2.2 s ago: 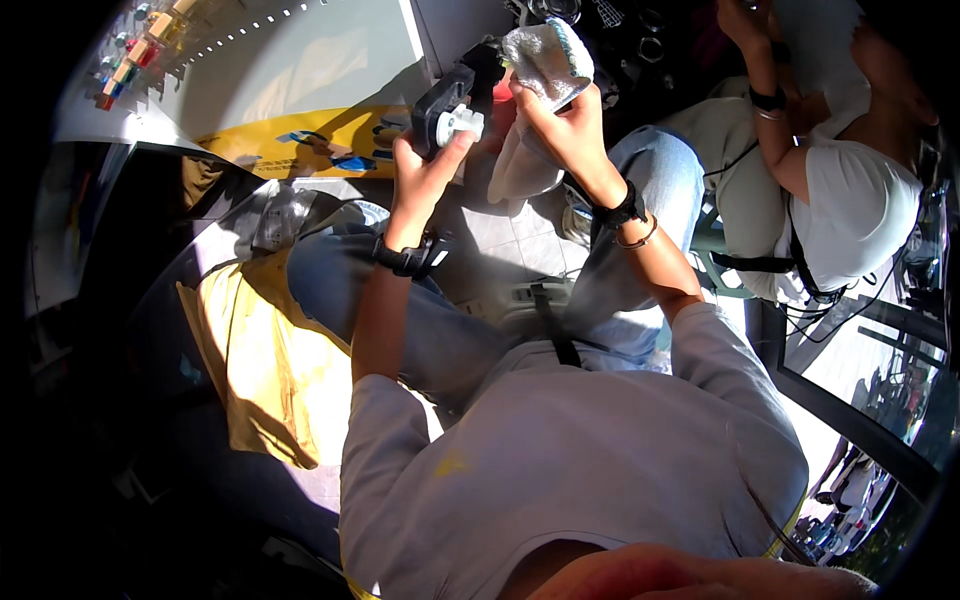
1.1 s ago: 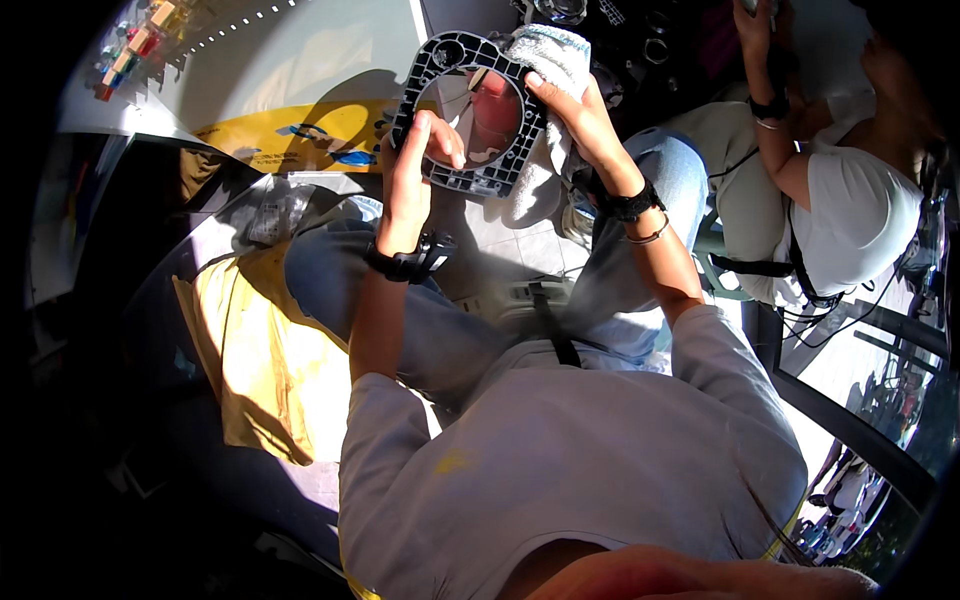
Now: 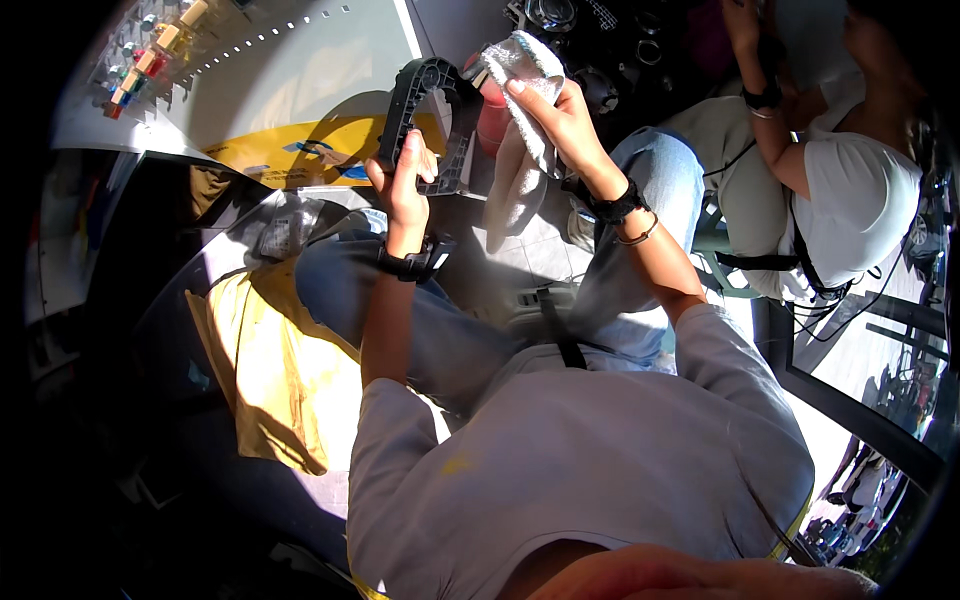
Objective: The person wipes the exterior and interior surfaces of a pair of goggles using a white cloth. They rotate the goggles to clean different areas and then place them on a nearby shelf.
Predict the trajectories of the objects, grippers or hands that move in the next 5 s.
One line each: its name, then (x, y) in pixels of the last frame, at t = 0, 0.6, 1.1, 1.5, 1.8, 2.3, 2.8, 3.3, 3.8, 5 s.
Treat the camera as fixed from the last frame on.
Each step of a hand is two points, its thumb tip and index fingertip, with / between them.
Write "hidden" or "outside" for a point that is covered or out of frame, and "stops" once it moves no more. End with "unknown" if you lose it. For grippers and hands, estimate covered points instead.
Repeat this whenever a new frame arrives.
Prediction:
white cloth: (522, 97) (520, 96) (502, 113) (513, 111) (524, 112) (468, 134) (485, 131) (464, 159) (466, 193) (529, 110)
black plastic ring bracket: (432, 126) (455, 132) (460, 133) (471, 128) (461, 133) (456, 145) (464, 152) (463, 153) (465, 157) (450, 142)
left hand: (411, 137)/(422, 157) (436, 137)/(440, 168) (401, 124)/(439, 162) (456, 137)/(465, 176) (394, 114)/(425, 159) (413, 114)/(444, 123) (418, 111)/(446, 138) (425, 107)/(453, 132) (456, 131)/(455, 153) (391, 119)/(397, 157)
right hand: (508, 94)/(499, 94) (509, 103)/(496, 97) (492, 119)/(491, 118) (504, 112)/(498, 104) (523, 106)/(505, 102) (479, 163)/(461, 135) (487, 146)/(467, 130) (478, 190)/(457, 153) (475, 212)/(469, 194) (521, 113)/(515, 100)

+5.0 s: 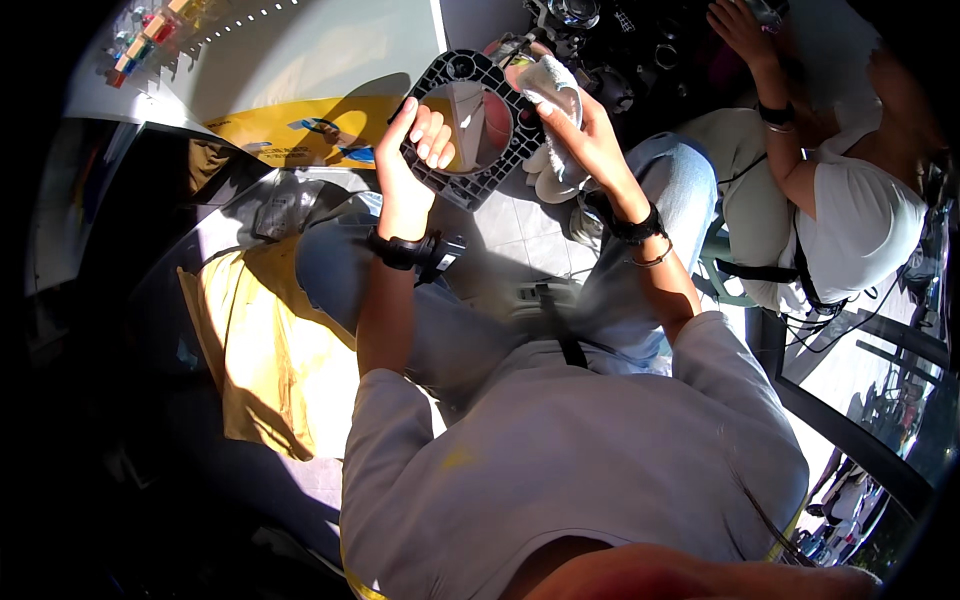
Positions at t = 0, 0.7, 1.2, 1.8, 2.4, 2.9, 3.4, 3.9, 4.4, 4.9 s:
white cloth: (552, 102) (556, 113) (541, 177) (525, 134) (466, 181) (459, 186) (541, 105) (549, 149) (493, 143) (545, 116)
black plastic ring bracket: (468, 127) (440, 106) (510, 127) (437, 111) (438, 107) (430, 104) (458, 118) (490, 111) (498, 104) (475, 130)
left hand: (409, 99)/(412, 139) (382, 108)/(404, 134) (510, 178)/(481, 175) (381, 110)/(407, 133) (352, 114)/(405, 126) (352, 116)/(404, 132) (379, 109)/(422, 141) (437, 115)/(470, 152) (467, 121)/(479, 130) (414, 114)/(427, 146)
right hand: (544, 104)/(537, 91) (559, 123)/(546, 92) (520, 143)/(503, 116) (529, 141)/(515, 122) (494, 205)/(460, 172) (485, 208)/(452, 176) (532, 134)/(527, 101) (540, 121)/(524, 113) (509, 150)/(502, 111) (526, 119)/(537, 136)

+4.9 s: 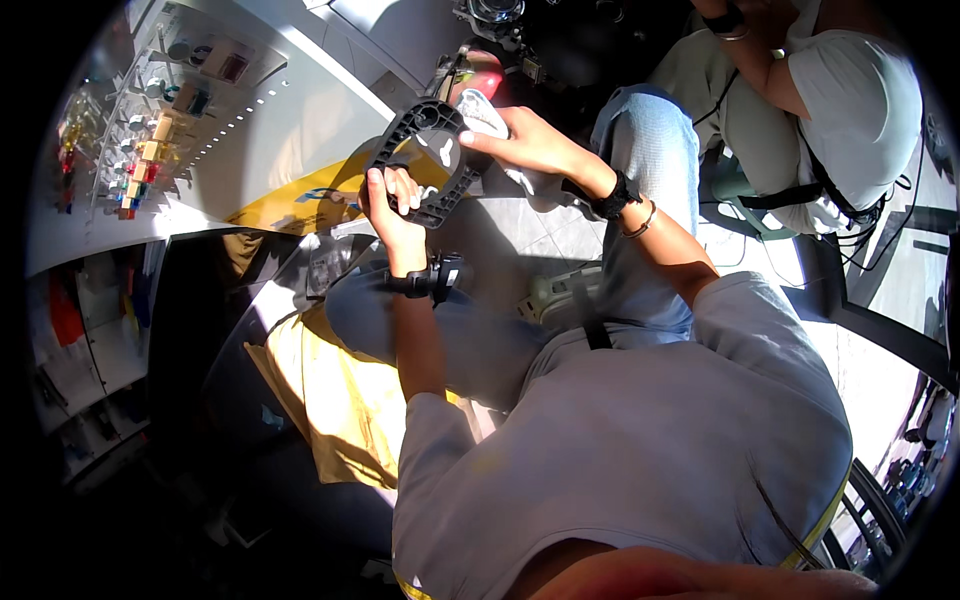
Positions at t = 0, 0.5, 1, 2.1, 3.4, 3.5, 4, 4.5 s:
white cloth: (487, 123) (559, 56) (654, 70) (635, 64) (602, 131) (603, 117) (611, 117) (603, 115)
black plastic ring bracket: (429, 160) (499, 67) hidden hidden hidden hidden hidden hidden
left hand: (370, 168)/(394, 190) (456, 49)/(488, 78) (617, 40)/(608, 25) (604, 50)/(606, 30) (528, 361)/(546, 350) (526, 361)/(544, 350) (521, 346)/(538, 337) (507, 432)/(528, 420)
right hand: (468, 134)/(491, 143) (527, 57)/(534, 51) (628, 62)/(632, 52) (609, 60)/(612, 53) (618, 52)/(617, 54) (610, 60)/(609, 66) (605, 70)/(606, 58) (593, 75)/(588, 64)

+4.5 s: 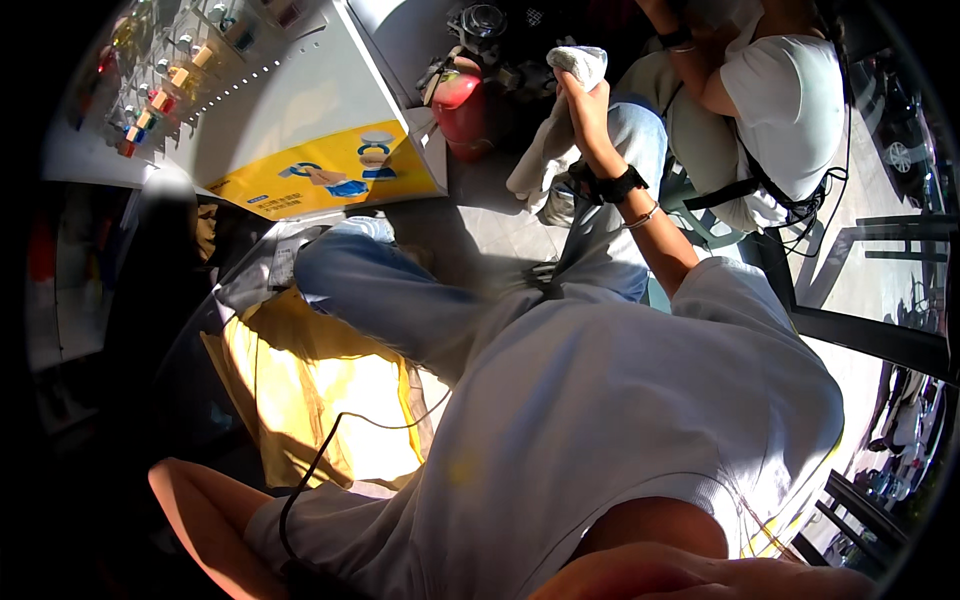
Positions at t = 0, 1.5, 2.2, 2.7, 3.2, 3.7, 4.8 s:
white cloth: (562, 105) (551, 3) (531, 3) (548, 2) (497, 59) (473, 95) (464, 126)
round glass lens in metal mount: hidden hidden hidden outside (447, 29) (452, 68) (394, 102)
left hand: (484, 304)/(502, 300) (541, 38)/(543, 29) (560, 6)/outside outside (422, 14)/(428, 23) (433, 67)/(424, 77) (358, 104)/(369, 85)
right hand: (556, 73)/(553, 66) (531, 5)/outside (507, 12)/outside outside (478, 3)/(455, 12) (444, 34)/(437, 43) (435, 77)/(428, 93)

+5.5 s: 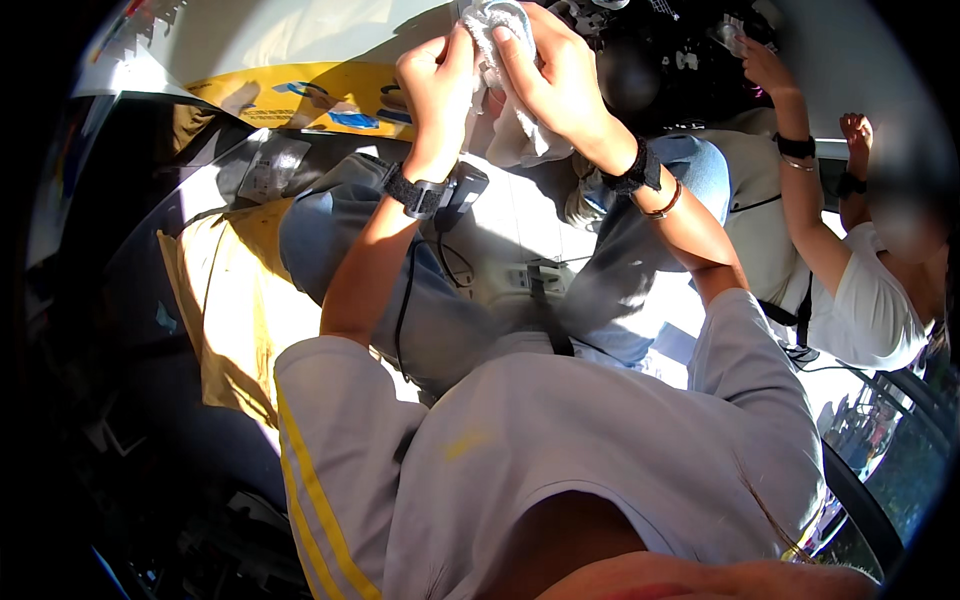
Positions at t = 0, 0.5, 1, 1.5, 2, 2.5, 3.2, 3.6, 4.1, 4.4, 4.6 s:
white cloth: (507, 75) (532, 87) (538, 79) (550, 97) (570, 112) (571, 76) (554, 115) (540, 121) (524, 133) (529, 128) (536, 124)
round glass lens in metal mount: (483, 67) (498, 71) (498, 83) (507, 98) (525, 74) (501, 88) (489, 81) (488, 83) (477, 91) (489, 83) (489, 86)
left hand: (463, 30)/(478, 46) (460, 28)/(468, 59) (421, 26)/(462, 68) (483, 36)/(486, 53) (474, 41)/(459, 2) (493, 62)/(516, 51) (450, 59)/(484, 31) (449, 36)/(492, 8) (434, 31)/(503, 15) (444, 31)/(512, 10) (445, 34)/(517, 18)
right hand: (507, 25)/(490, 6) (508, 30)/(486, 10) (516, 32)/(505, 5) (527, 31)/(506, 22) (559, 14)/(549, 1) (575, 69)/(568, 50) (537, 53)/(515, 34) (522, 76)/(511, 77) (510, 109)/(502, 109) (516, 76)/(519, 81) (522, 74)/(518, 67)

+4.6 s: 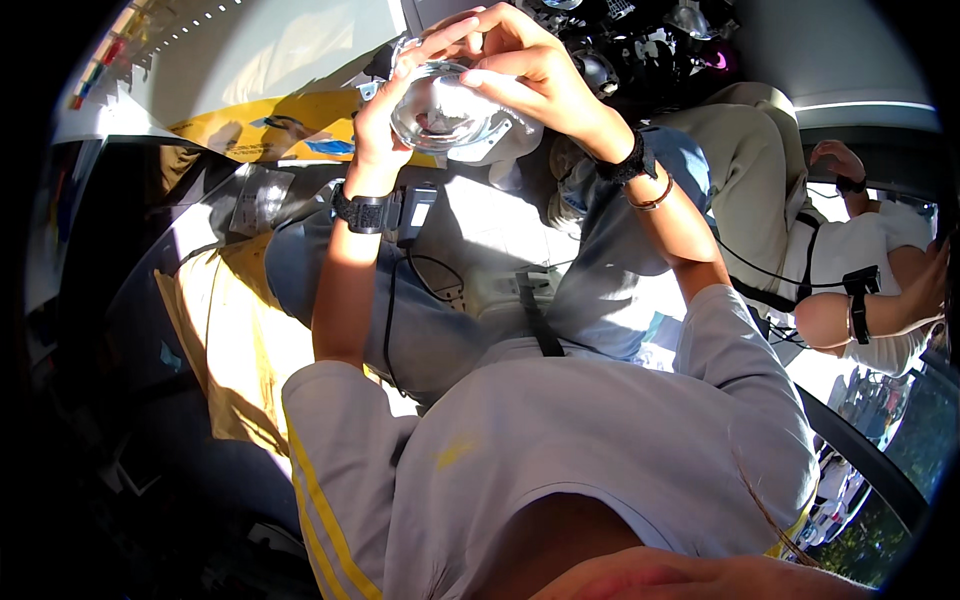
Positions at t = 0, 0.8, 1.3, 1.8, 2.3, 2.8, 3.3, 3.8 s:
white cloth: (492, 132) (477, 142) (476, 127) (507, 147) (546, 159) (575, 131) (469, 145) (461, 154)
round glass lens in metal mount: (442, 102) (435, 104) (430, 93) (455, 95) (500, 118) (574, 27) (646, 5) hidden
left hand: (393, 59)/(462, 32) (400, 59)/(457, 27) (414, 66)/(438, 27) (459, 79)/(458, 36) (524, 155)/(484, 119) (580, 7)/(545, 12) (660, 6)/outside (659, 23)/(664, 8)
right hand: (471, 86)/(469, 80) (470, 100)/(451, 84) (459, 79)/(446, 52) (466, 82)/(449, 50) (513, 118)/(478, 100) (581, 69)/(561, 63) (482, 119)/(468, 115) (474, 113)/(460, 107)

